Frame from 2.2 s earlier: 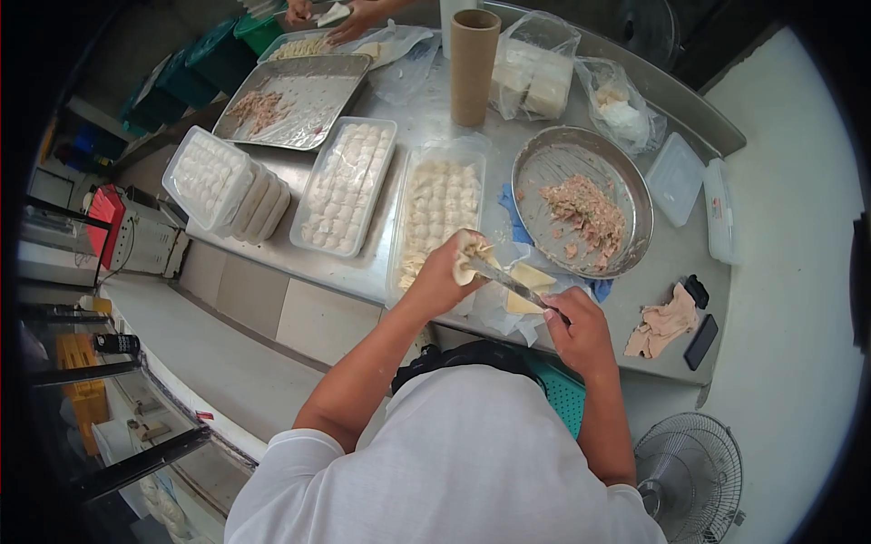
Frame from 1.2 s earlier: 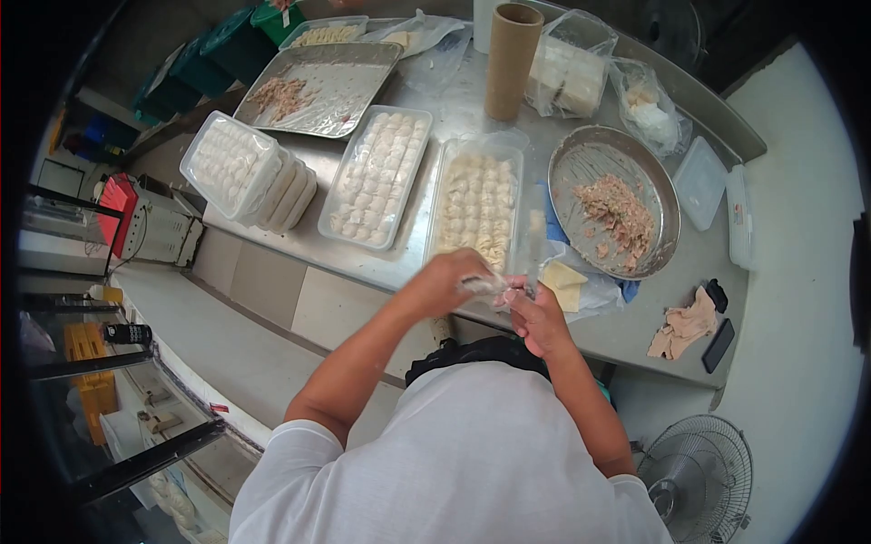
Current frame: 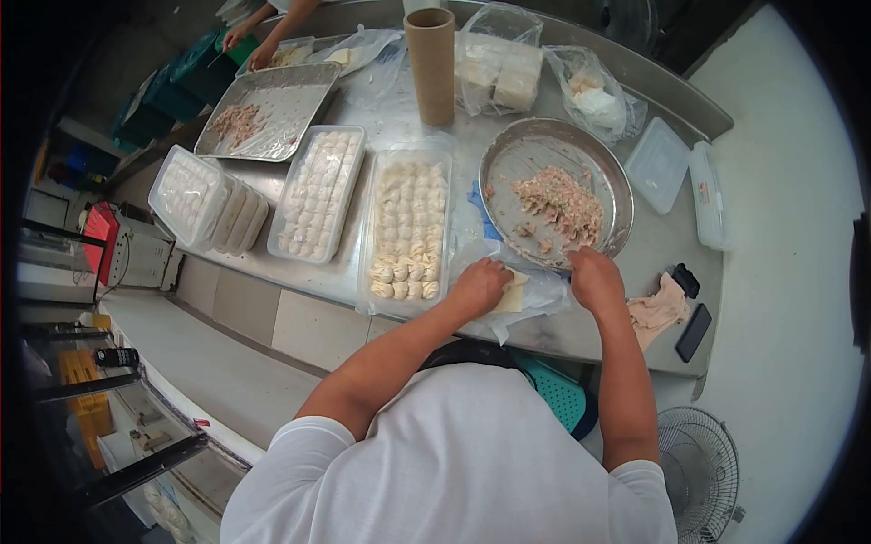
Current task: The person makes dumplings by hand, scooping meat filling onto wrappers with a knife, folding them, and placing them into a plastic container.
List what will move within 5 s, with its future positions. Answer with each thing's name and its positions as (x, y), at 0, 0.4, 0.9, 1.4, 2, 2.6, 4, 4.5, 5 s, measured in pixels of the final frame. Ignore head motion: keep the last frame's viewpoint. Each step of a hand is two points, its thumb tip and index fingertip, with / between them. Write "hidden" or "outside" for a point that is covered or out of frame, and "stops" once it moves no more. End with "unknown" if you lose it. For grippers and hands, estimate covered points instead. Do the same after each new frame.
metal knife with dark handle: (561, 241) (561, 248) (537, 262) (488, 271) (481, 285) (519, 252) (554, 249) (547, 254) (561, 261)
pale yellow dumpling wrapper: (510, 290) (512, 289) (464, 241) (449, 244) (431, 262) (468, 284) hidden hidden hidden
pale yellow dumpling wrapper: hidden hidden (499, 293) (499, 293) (499, 293) hidden (513, 287) (511, 290) (493, 269)
left hand: (499, 288)/(507, 275) (504, 282)/(507, 270) (442, 223)/(461, 221) (434, 224)/(450, 217) (443, 267)/(438, 248) (458, 289)/(468, 266) (504, 303)/(511, 295) (502, 305)/(511, 296) (477, 257)/(481, 253)
right hand: (579, 263)/(574, 260) (590, 258)/(584, 255) (564, 285)/(560, 271) (527, 298)/(519, 281) (528, 305)/(522, 292) (483, 274)/(479, 270) (576, 256)/(568, 248) (573, 258)/(566, 256) (563, 286)/(563, 277)

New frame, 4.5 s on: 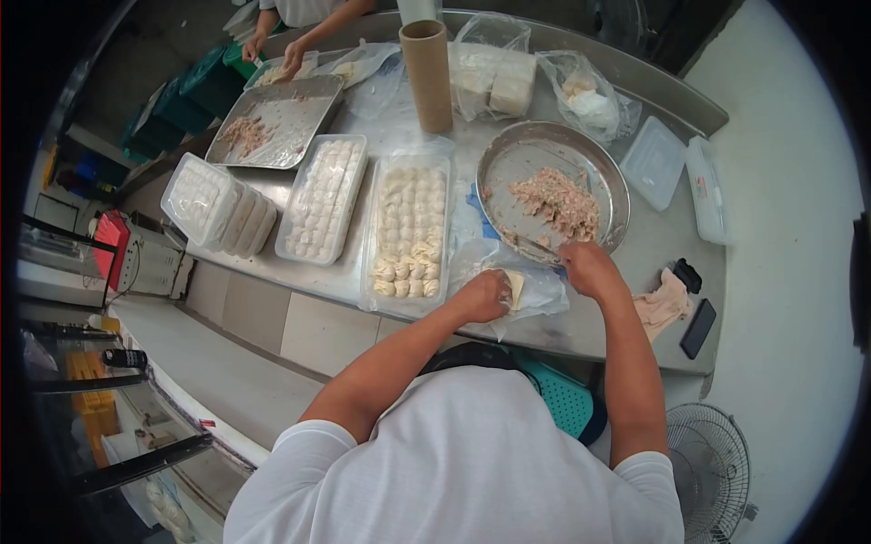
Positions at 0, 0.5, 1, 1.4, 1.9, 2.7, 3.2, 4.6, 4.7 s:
metal knife with dark handle: (544, 250) (557, 256) (533, 260) (533, 266) (491, 275) (562, 257) (442, 241) (310, 267) (354, 258)
pale yellow dumpling wrapper: (510, 287) (490, 264) (476, 265) (459, 256) (446, 238) (457, 225) (374, 232) (300, 315) (326, 305)
left hand: (502, 303)/(510, 293) (474, 254)/(478, 250) (472, 253)/(474, 249) (443, 235)/(455, 231) (442, 223)/(456, 219) (437, 202)/(455, 201) (378, 224)/(382, 212) (300, 330)/(295, 303) (325, 312)/(329, 291)
right hand: (570, 253)/(563, 252) (561, 281)/(560, 272) (516, 289)/(530, 277) (519, 295)/(532, 283) (524, 303)/(520, 288) (570, 285)/(566, 262) (484, 259)/(469, 244) (306, 310)/(314, 302) (349, 312)/(355, 303)

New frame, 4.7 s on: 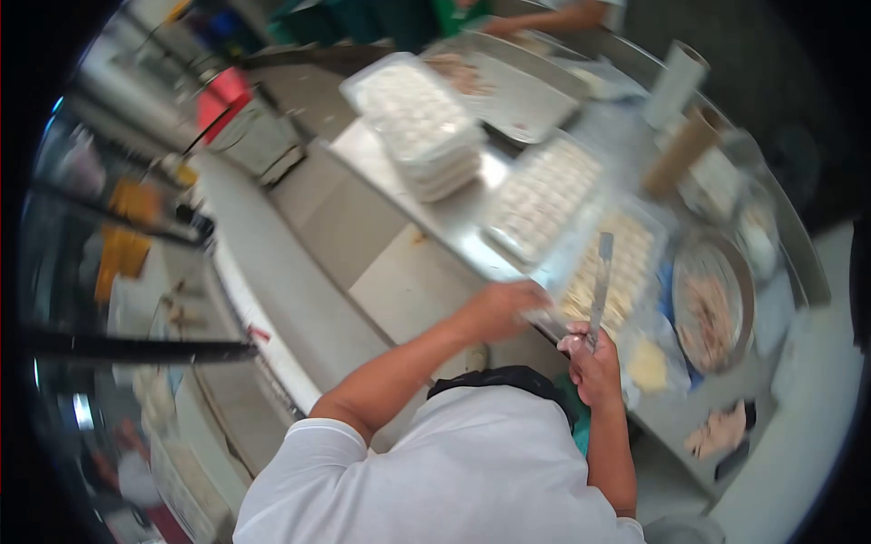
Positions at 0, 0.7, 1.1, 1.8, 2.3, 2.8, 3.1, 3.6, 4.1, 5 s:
metal knife with dark handle: (600, 288) (691, 382) (717, 365) (701, 319) (710, 334) (715, 350) (709, 346) (712, 356) (667, 344) (667, 351)
pale yellow dumpling wrapper: (542, 313) (612, 302) hidden hidden hidden hidden hidden hidden hidden hidden
pale yellow dumpling wrapper: (648, 364) (648, 364) (648, 364) (651, 323) (677, 305) (697, 312) (691, 303) (670, 297) (655, 299) (624, 352)
left hand: (528, 316)/(549, 301) (607, 306)/(623, 293) (652, 367)/(669, 360) (662, 306)/(667, 308) (688, 286)/(694, 284) (712, 308)/(714, 296) (708, 300)/(708, 286) (678, 269)/(687, 274) (655, 290)/(662, 286) (649, 345)/(651, 353)
right hand: (572, 335)/(571, 326) (671, 406)/(666, 402) (728, 392)/(727, 384) (712, 335)/(713, 327) (719, 361)/(723, 350) (722, 385)/(727, 373) (719, 383)/(723, 370) (712, 386)/(719, 369) (675, 385)/(682, 368) (630, 372)/(622, 361)

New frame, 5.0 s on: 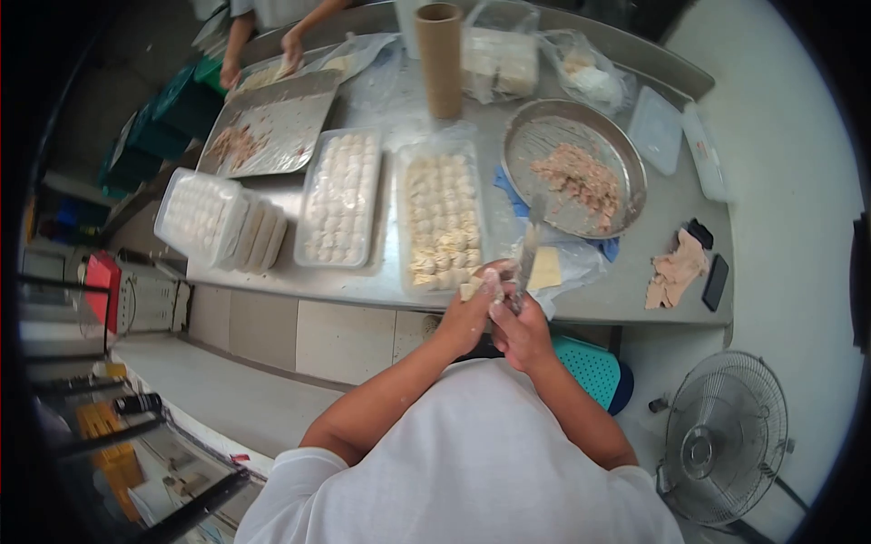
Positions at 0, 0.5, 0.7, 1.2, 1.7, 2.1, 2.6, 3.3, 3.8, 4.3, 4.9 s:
metal knife with dark handle: (528, 254) (585, 255) (607, 257) (638, 224) (639, 235) stops
teal plastic stool: (585, 371) (585, 371) (585, 371) (585, 371) (585, 371) (585, 371) (575, 383) (570, 379) (543, 391) (520, 406) (528, 413)
pale yellow dumpling wrapper: (483, 286) (544, 296) (543, 279) (463, 238) (397, 255) (425, 313) (422, 312) (443, 300) (467, 244) (499, 236) (689, 278)
left hand: (494, 266)/(509, 268) (534, 306)/(560, 282) (527, 289)/(551, 272) (469, 233)/(472, 226) (388, 249)/(393, 245) (413, 299)/(415, 296) (407, 299)/(409, 294) (427, 287)/(431, 281) (453, 231)/(459, 226) (485, 220)/(491, 217) (685, 265)/(681, 261)
right hand: (492, 304)/(486, 295) (554, 293)/(547, 288) (586, 291)/(579, 289) (658, 263)/(657, 254) (635, 327)/(647, 322) (549, 372)/(557, 373) (567, 383)/(580, 388) (548, 399)/(530, 389) (522, 423)/(517, 410) (534, 395)/(549, 400) (543, 409)/(544, 410)

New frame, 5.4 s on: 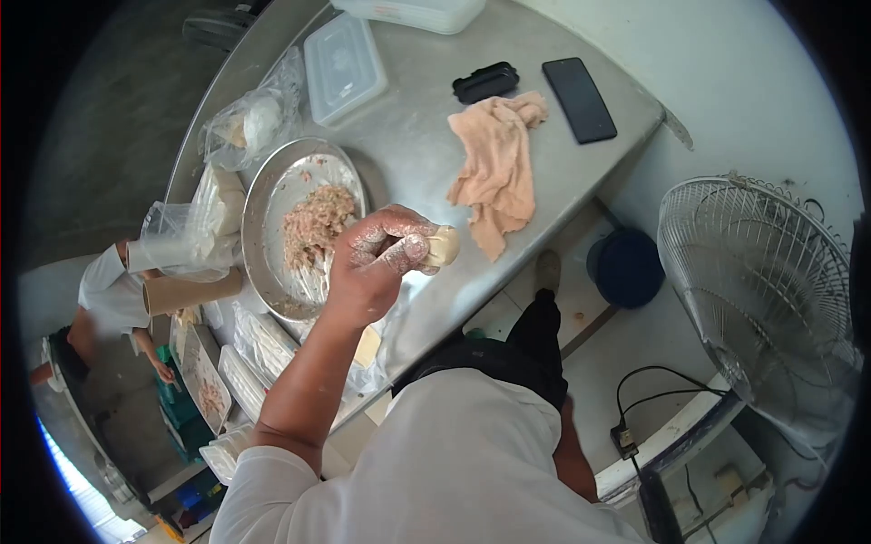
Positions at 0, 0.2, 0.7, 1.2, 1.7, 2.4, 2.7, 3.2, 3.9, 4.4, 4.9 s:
metal knife with dark handle: (368, 239) (368, 239) (368, 239) (337, 234) (308, 271) (322, 273) (327, 289) (299, 299) (346, 307) (310, 379) (295, 398)
teal plastic stool: (442, 425) (401, 440) stops
pale yellow dumpling wrapper: (440, 246) (374, 278) (341, 381) (283, 400) (289, 396) hidden hidden hidden hidden hidden hidden
pale yellow dumpling wrapper: (366, 345) (366, 345) (366, 345) (366, 345) (366, 345) (360, 334) (359, 335) (358, 337) (316, 356) (291, 373) (278, 382)
left hand: (417, 245)/(427, 229) (358, 281)/(362, 266) (342, 389)/(335, 382) (286, 405)/(278, 397) (295, 403)/(281, 386) (368, 347)/(360, 338) (369, 350)/(360, 339) (365, 351)/(361, 339) (303, 359)/(304, 346) (275, 373)/(277, 359) (273, 394)/(270, 373)
right hand: (543, 387)/(546, 381) (582, 342)/(580, 340) (349, 305)/(342, 293) (357, 244)/(352, 233) (316, 277)/(309, 264) (318, 262)/(320, 262) (330, 275)/(332, 272) (308, 300)/(306, 291) (364, 325)/(361, 320) (333, 379)/(315, 374) (312, 406)/(296, 399)

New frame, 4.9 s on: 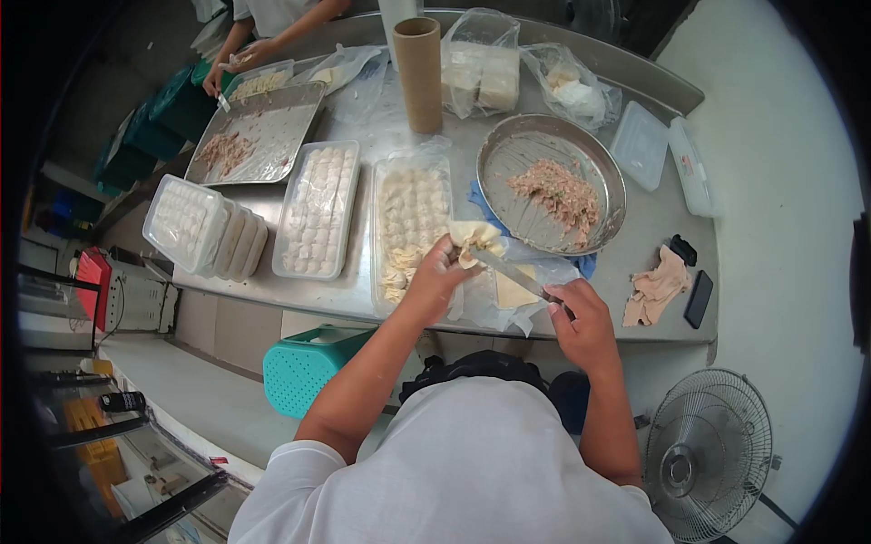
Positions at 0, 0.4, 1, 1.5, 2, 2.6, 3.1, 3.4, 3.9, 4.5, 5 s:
metal knife with dark handle: (520, 279) (553, 305) (572, 256) (506, 256) (492, 258) (572, 252) (619, 223) (579, 243) (573, 242) (545, 254) (564, 260)
pale yellow dumpling wrapper: (476, 243) (501, 309) (523, 290) (387, 263) (398, 266) hidden hidden hidden hidden hidden hidden
pale yellow dumpling wrapper: (516, 288) (516, 288) (516, 288) (516, 288) (516, 288) (515, 279) (525, 280) (497, 259) (479, 261) (510, 230) (514, 234)
left hand: (465, 246)/(471, 229) (501, 312)/(508, 295) (524, 282)/(528, 273) (386, 263)/(388, 251) (388, 273)/(404, 250) (522, 299)/(532, 286) (526, 291)/(532, 279) (477, 239)/(491, 235) (468, 241)/(481, 236) (495, 207)/(518, 205) (493, 225)/(508, 213)
right hand: (556, 302)/(552, 285) (597, 301)/(591, 294) (531, 295)/(528, 292) (477, 297)/(478, 291) (471, 292)/(473, 293) (586, 279)/(581, 271) (619, 241)/(616, 241) (610, 240)/(607, 243) (606, 241)/(602, 243) (577, 273)/(571, 260) (596, 278)/(590, 262)

